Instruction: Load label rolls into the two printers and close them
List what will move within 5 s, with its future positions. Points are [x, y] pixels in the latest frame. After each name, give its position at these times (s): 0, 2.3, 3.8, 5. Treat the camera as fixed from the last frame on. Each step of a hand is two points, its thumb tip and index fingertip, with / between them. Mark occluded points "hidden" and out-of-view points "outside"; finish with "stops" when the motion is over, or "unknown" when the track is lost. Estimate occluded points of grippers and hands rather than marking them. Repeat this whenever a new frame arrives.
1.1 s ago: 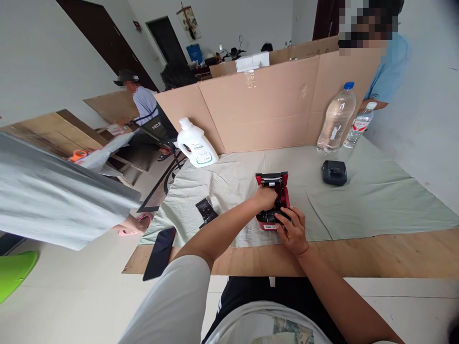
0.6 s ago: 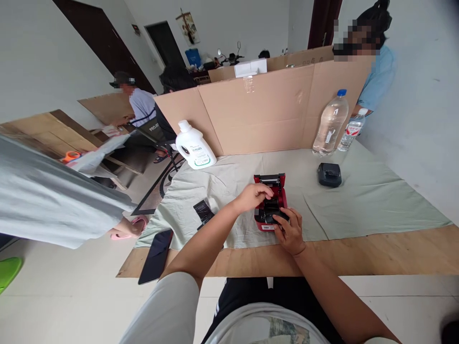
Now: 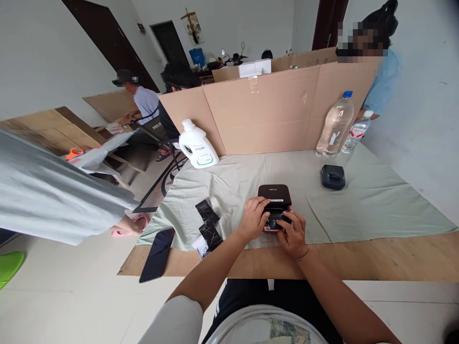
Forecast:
red and black label printer: [275, 207] [221, 175] stops
small black label printer: [333, 177] [333, 177] [275, 208] [276, 213]
left hand: [268, 212]/[271, 201] [215, 179]/[209, 175] [265, 235]/[269, 214] [265, 209]/[265, 197]
right hand: [282, 228]/[277, 222] [238, 190]/[241, 177] [272, 217]/[284, 203] [272, 228]/[275, 213]

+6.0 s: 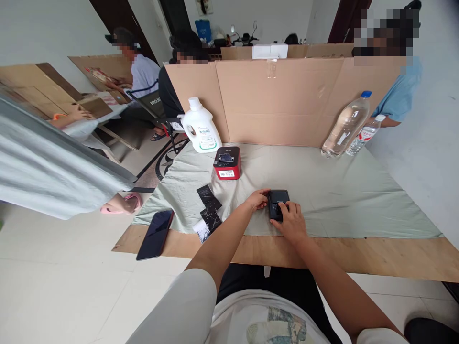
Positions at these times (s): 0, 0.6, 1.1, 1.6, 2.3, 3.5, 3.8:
black label roll with white streaks: hidden hidden hidden [278, 196] [279, 194] [180, 231] [177, 226]
left hand: [268, 202]/[271, 190] [268, 203]/[271, 189] [268, 203]/[271, 190] [270, 204]/[272, 192] [280, 200]/[281, 196] [191, 220]/[195, 212] [211, 214]/[210, 209]
right hand: [272, 217]/[277, 202] [273, 218]/[278, 204] [275, 219]/[278, 204] [275, 214]/[284, 196] [297, 203]/[295, 201] [293, 204]/[292, 203] [293, 205]/[293, 203]

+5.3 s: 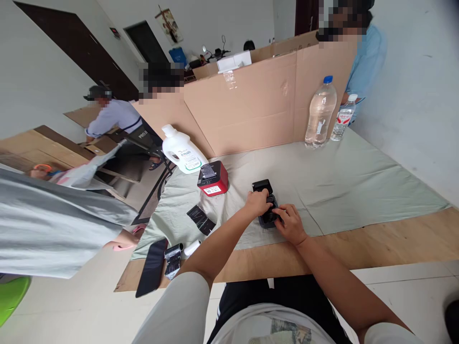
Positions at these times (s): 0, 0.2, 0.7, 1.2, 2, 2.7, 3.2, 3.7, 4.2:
small black label printer: [267, 207] [267, 207] [267, 207] [267, 208] [267, 210] [268, 210] [266, 209] [307, 165] [311, 164]
left hand: [271, 205]/[268, 197] [272, 205]/[268, 197] [263, 205]/[269, 199] [264, 203]/[267, 203] [261, 204]/[263, 196] [264, 217]/[265, 207] [249, 213]/[252, 204] [263, 219]/[266, 218] [254, 213]/[255, 207]
right hand: [278, 217]/[272, 212] [279, 217]/[271, 214] [279, 217]/[271, 214] [279, 217]/[271, 213] [277, 219]/[273, 215] [269, 222]/[272, 206] [258, 222]/[271, 201] [300, 172]/[317, 160] [295, 170]/[307, 155]

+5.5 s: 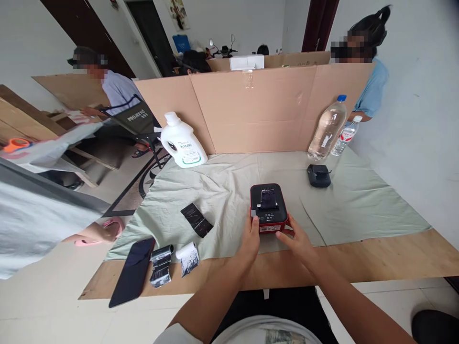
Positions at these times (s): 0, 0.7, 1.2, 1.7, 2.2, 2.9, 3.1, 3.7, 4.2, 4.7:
black label roll with white core: hidden hidden hidden hidden [269, 207] [271, 200] [256, 207] [190, 238] [173, 223] [173, 219]
right hand: [276, 231]/[282, 209] [280, 214]/[274, 213] [281, 221]/[272, 219] [279, 222]/[273, 218] [287, 221]/[284, 209] stops

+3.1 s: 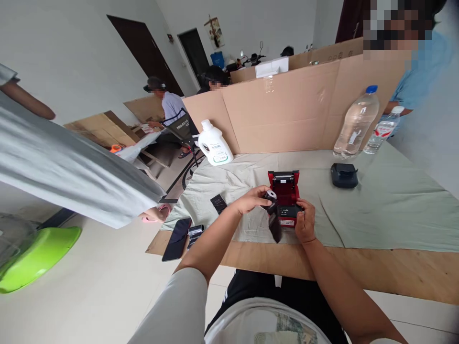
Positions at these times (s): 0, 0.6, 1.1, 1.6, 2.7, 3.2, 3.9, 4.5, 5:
red and black label printer: [286, 201] [284, 200] [284, 200] [284, 200] [284, 198] [284, 198] [283, 199] [282, 200] [260, 177]
black label roll with white core: [270, 198] [216, 221] [204, 208] stops
thin black label roll: [219, 204] [219, 204] [219, 204] [223, 207] [283, 201] [283, 202] hidden hidden hidden
left hand: [272, 204]/[272, 195] [218, 223]/[220, 215] [207, 209]/[209, 201] [222, 201]/[223, 195] [285, 201]/[287, 198] [275, 182]/[273, 168] [278, 214]/[277, 198] [277, 214]/[270, 195] [253, 182]/[247, 171]
right hand: [301, 212]/[297, 203] [300, 211]/[297, 203] [300, 211]/[297, 203] [299, 211]/[296, 203] [289, 215]/[287, 207] [284, 215]/[287, 208] [279, 216]/[290, 203] [282, 217]/[297, 200] [261, 189]/[269, 173]

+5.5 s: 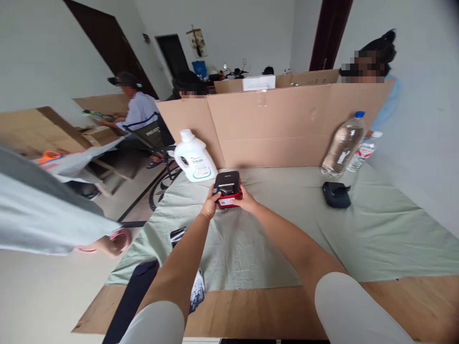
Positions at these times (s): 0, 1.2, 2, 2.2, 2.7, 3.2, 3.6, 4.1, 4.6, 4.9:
small black label printer: [336, 195] [292, 219] [284, 227] [284, 227] [284, 226] stops
left hand: [221, 190]/[216, 184] [282, 246]/[282, 228] [271, 222]/[271, 212] [273, 223]/[275, 208] [272, 224]/[275, 208] [274, 224]/[275, 212] [270, 222]/[278, 211] [285, 222]/[284, 216] stops
right hand: [231, 204]/[237, 188] [288, 228]/[297, 213] [278, 239]/[285, 226] [278, 239]/[285, 226] [277, 238]/[285, 226] [278, 241]/[285, 220] [277, 241]/[290, 222] [277, 241]/[293, 219] stops

